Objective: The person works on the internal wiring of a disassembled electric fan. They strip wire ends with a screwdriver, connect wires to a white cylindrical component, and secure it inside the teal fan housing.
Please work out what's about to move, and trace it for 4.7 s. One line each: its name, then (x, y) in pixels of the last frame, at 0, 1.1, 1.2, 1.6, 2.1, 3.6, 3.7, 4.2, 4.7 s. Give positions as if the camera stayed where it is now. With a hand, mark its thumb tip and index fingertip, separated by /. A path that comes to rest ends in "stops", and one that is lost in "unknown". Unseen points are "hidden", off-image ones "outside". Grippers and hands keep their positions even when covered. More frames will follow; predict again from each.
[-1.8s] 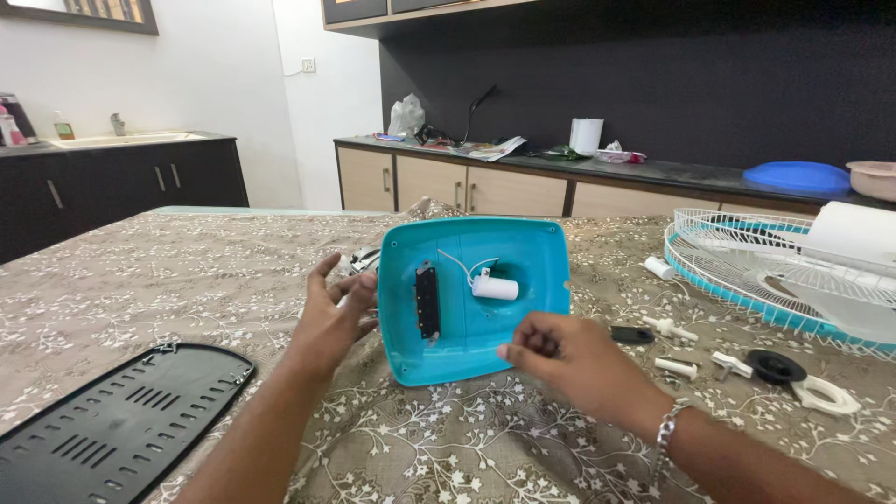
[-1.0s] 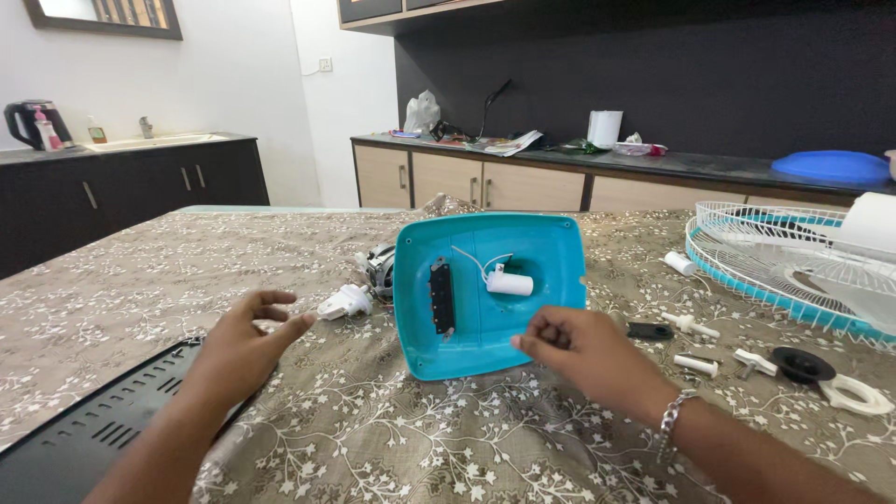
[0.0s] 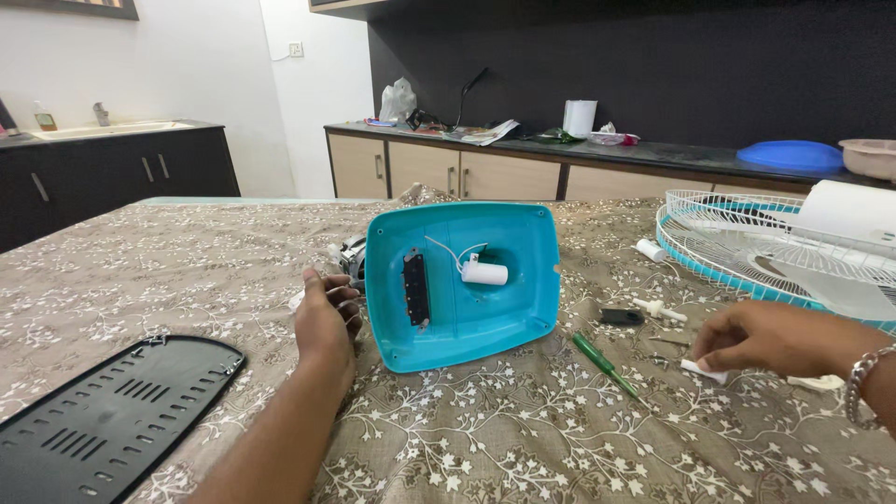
small black square plate: (620, 316) (620, 316) (620, 316) (620, 316) (620, 316) (620, 316) (620, 316) (634, 288) (602, 328)
left hand: (305, 273)/(344, 284) (312, 272)/(350, 284) (316, 271)/(352, 285) (360, 272)/(378, 269) (344, 267)/(383, 273) (319, 264)/(371, 276) stops
right hand: (700, 365)/(705, 361) (637, 303)/(648, 308) (624, 292)/(631, 301) (606, 301)/(604, 293) (680, 309)/(677, 303) (659, 321)/(663, 297) (636, 325)/(637, 295) (640, 278)/(639, 276) (672, 310)/(667, 298)

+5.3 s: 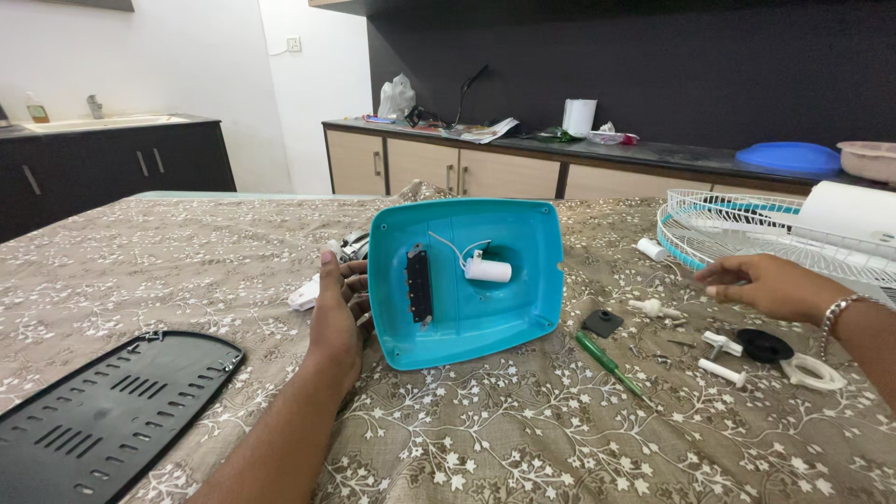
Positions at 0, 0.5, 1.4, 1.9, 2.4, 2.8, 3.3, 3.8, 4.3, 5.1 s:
teal fan base housing: (465, 283) (465, 283) (465, 283) (465, 283) (465, 283) (465, 283) (465, 284) (454, 277) (398, 233) (461, 284)
black round knob: (763, 344) (760, 341) (735, 333) (743, 336) stops
white plastic ring nut: (812, 372) (812, 372) (812, 372) (832, 380) (774, 344) stops
left hand: (324, 254)/(373, 269) (326, 256)/(373, 269) (330, 257)/(374, 269) (332, 256)/(375, 271) (333, 254)/(376, 269) (335, 255)/(376, 270) (419, 292)/(407, 272) (414, 288)/(388, 267) (364, 262)/(349, 260) (419, 298)/(400, 270)
right hand: (702, 292)/(695, 281) (732, 324)/(734, 326) (728, 316)/(741, 316) (804, 383)/(805, 347) (739, 329)/(765, 299) (651, 387)/(639, 380) (649, 345)/(647, 342) (626, 341)/(619, 336) (619, 352)/(617, 349) (608, 337)/(602, 324)

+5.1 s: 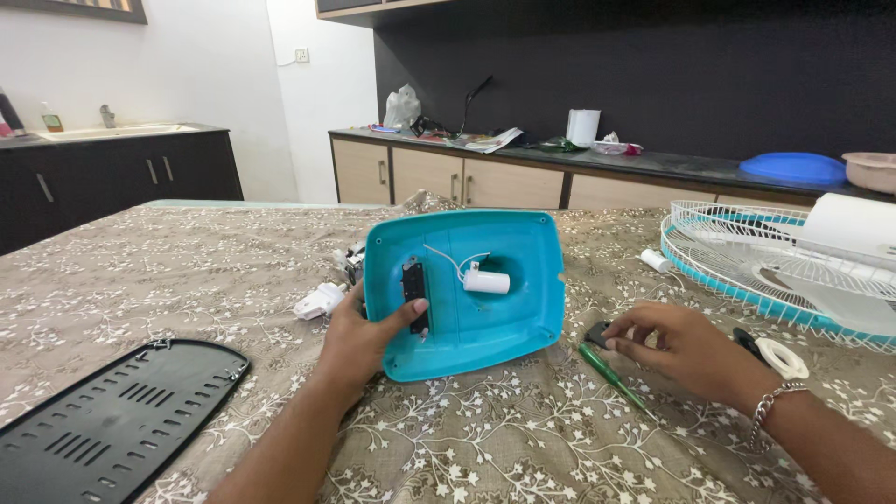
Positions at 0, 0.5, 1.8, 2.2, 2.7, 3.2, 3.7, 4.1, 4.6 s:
left hand: (422, 306)/(404, 279) (276, 353)/(251, 317) (127, 370)/(113, 349) (134, 366)/(119, 349) (129, 360)/(150, 330) (115, 365)/(132, 328) (165, 355)/(140, 332) (131, 360)/(132, 332) (133, 362)/(116, 334)
right hand: (610, 348)/(604, 335) (565, 346)/(562, 318) (557, 378)/(556, 365) (555, 389)/(554, 374) (557, 392)/(553, 379) (553, 396)/(552, 384) (550, 396)/(549, 384) (552, 398)/(554, 386) (576, 376)/(578, 357)

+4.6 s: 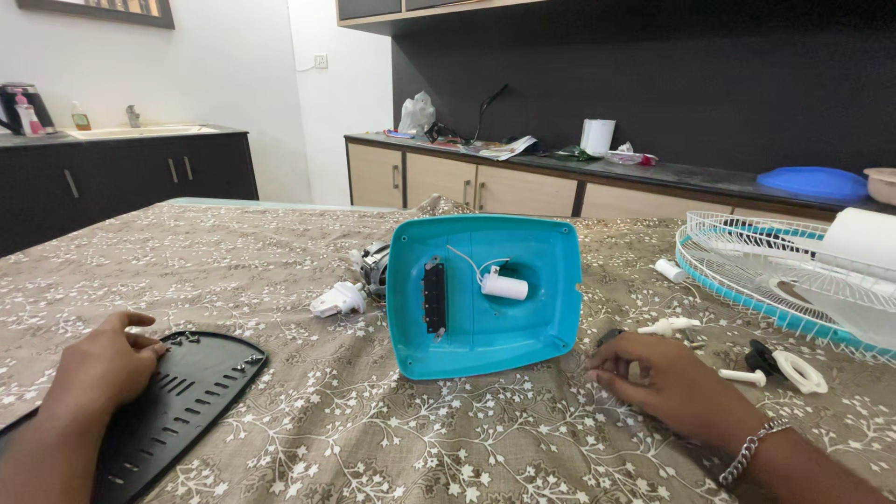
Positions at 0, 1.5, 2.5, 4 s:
left hand: (157, 352)/(141, 325) (439, 323)/(414, 294) (235, 352)/(238, 346) (263, 314)/(239, 288)
right hand: (590, 381)/(591, 362) (624, 352)/(626, 340) (608, 360)/(612, 352) (570, 362)/(569, 344)

